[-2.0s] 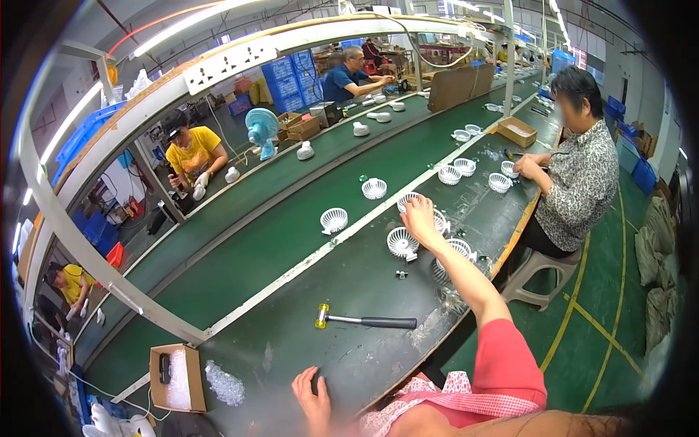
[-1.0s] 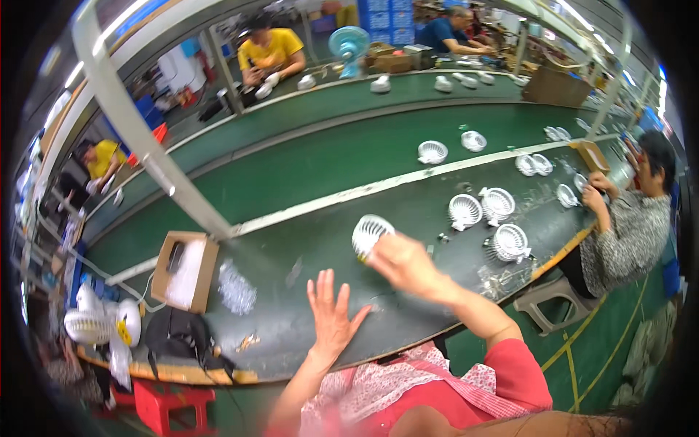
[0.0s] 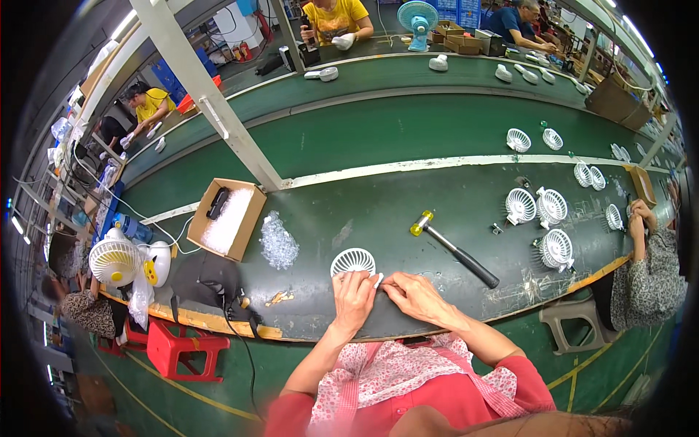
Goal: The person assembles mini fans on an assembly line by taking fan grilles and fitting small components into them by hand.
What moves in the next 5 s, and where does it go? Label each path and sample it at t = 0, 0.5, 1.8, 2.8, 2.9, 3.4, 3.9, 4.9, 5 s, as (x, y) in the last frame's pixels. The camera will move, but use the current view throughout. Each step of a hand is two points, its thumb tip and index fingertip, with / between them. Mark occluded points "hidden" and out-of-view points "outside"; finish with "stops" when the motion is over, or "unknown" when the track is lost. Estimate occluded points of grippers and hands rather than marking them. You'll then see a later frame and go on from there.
white round fan grille: (353, 267) (368, 262) (393, 274) (396, 278) (396, 278) (391, 282) (379, 290) (471, 167) (484, 155)
left hand: (373, 285)/(375, 277) (379, 287)/(376, 283) (397, 297)/(394, 278) (343, 280)/(337, 267) (289, 265)/(285, 257) (259, 252)/(256, 251) (357, 267)/(359, 259) (359, 265)/(357, 251) (362, 269)/(361, 255)
right hand: (387, 289)/(388, 283) (390, 284)/(386, 280) (406, 254)/(406, 249) (456, 241)/(455, 226) (450, 242)/(448, 226) (407, 260)/(406, 253) (391, 270)/(391, 261) (433, 187)/(438, 173) (455, 190)/(464, 174)

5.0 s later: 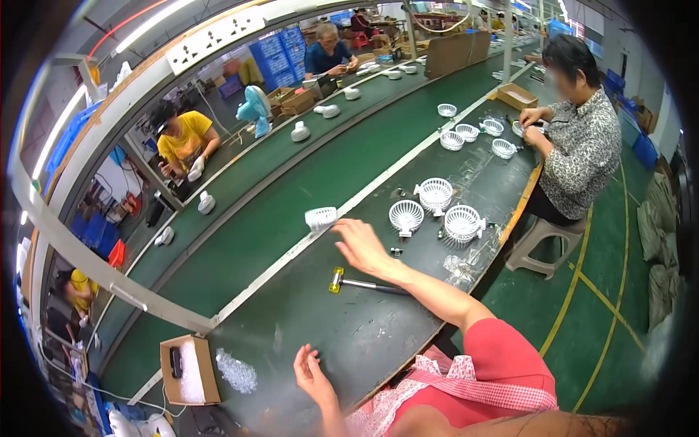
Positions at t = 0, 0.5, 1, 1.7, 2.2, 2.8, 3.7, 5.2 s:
white round fan grille: (320, 219) (414, 126) stops
white round fan grille: (405, 215) (355, 252) (308, 347) (306, 346) (319, 348) (336, 352) (344, 352) (335, 364)
yellow-headed mallet with black grip: (371, 286) (371, 286) (371, 286) (371, 286) (371, 286) (362, 292) (358, 303) (367, 297)
left hand: (309, 357)/(302, 347) (336, 351)/(326, 339) (336, 352)/(331, 344) (327, 349)/(322, 347) (334, 356)/(327, 355) (354, 365)/(334, 354) (266, 389)/(257, 386) (221, 377)/(219, 375)
right hand: (339, 247)/(337, 229) (369, 283)/(365, 268) (347, 350)/(332, 333) (336, 344)/(338, 343) (336, 349)/(330, 344) (367, 309)/(357, 292) (365, 299)/(354, 290) (339, 337)/(336, 332)

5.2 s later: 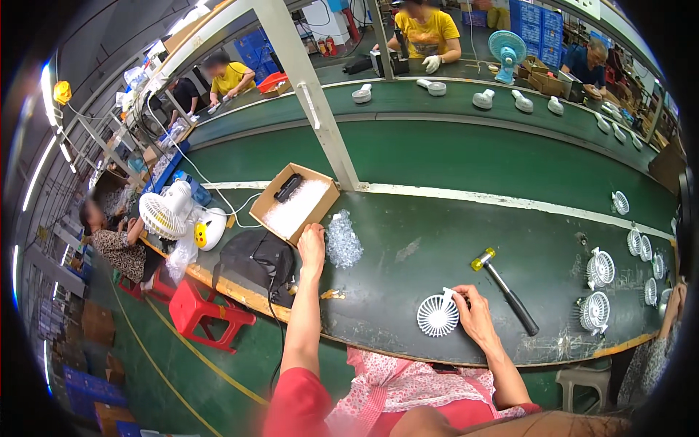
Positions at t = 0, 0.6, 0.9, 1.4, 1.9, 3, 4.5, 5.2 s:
white round fan grille: (438, 315) (442, 309) (454, 308) (552, 226) (612, 208) stops
white round fan grille: (601, 268) (601, 268) (601, 268) (601, 268) (601, 264) (425, 274) (444, 283) (444, 283)
left hand: (321, 231)/(320, 228) (421, 283)/(426, 275) (428, 291)/(433, 280) (423, 280)/(425, 267) (432, 290)/(436, 279) (433, 298)/(442, 288) (430, 300)/(425, 274) (438, 292)/(439, 277)
right hand: (456, 296)/(457, 290) (445, 294)/(448, 285) (449, 291)/(451, 283) (507, 234)/(512, 227) (594, 270)/(594, 270) (444, 305)/(444, 295) (446, 319)/(450, 311) (444, 314)/(443, 300)

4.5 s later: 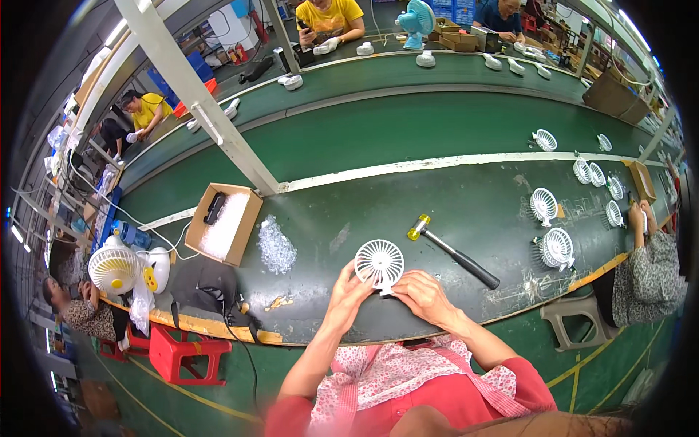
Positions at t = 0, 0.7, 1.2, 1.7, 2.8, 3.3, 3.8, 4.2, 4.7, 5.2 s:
white round fan grille: (379, 263) (379, 264) (379, 263) (378, 259) (377, 250) (376, 258) (369, 255) (355, 266) stops
left hand: (373, 283)/(362, 258) (380, 272)/(378, 257) (380, 270)/(380, 255) (378, 270)/(374, 254) (376, 278)/(349, 245) (351, 245)/(371, 233) (365, 279)/(363, 262) (375, 287)/(377, 279) (374, 283)/(375, 273) (374, 291)/(376, 285)
right hand: (396, 297)/(396, 289) (394, 293)/(387, 280) (394, 291)/(387, 278) (391, 290)/(385, 276) (393, 286)/(391, 272) (384, 298)/(380, 284) (387, 286)/(380, 270) (385, 286)/(382, 267) (387, 285)/(389, 281) (390, 289)/(385, 283)

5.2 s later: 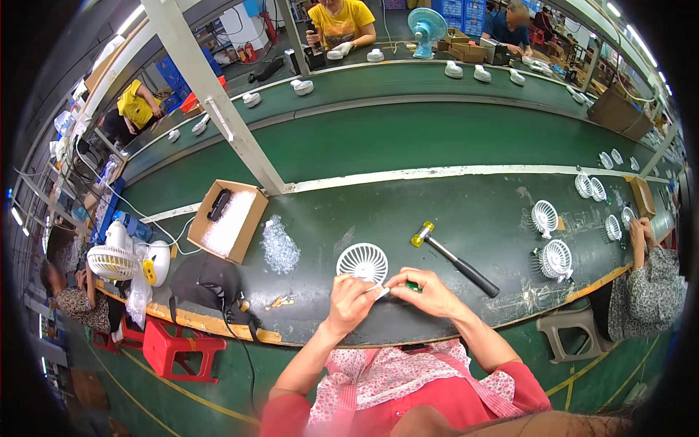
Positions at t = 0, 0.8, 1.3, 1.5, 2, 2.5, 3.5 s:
white round fan grille: (362, 265) (373, 268) (385, 264) (386, 263) (386, 262) (389, 251) (376, 262)
left hand: (377, 295)/(379, 289) (376, 276)/(377, 267) (381, 275)/(384, 262) (382, 273)/(385, 258) (381, 274)/(383, 259) (379, 273)/(365, 250) (356, 273)/(363, 252)
right hand: (393, 294)/(388, 287) (393, 302)/(390, 289) (394, 295)/(386, 280) (395, 293)/(389, 277) (391, 296)/(386, 282) (396, 287)/(392, 272) (389, 301)/(385, 286)

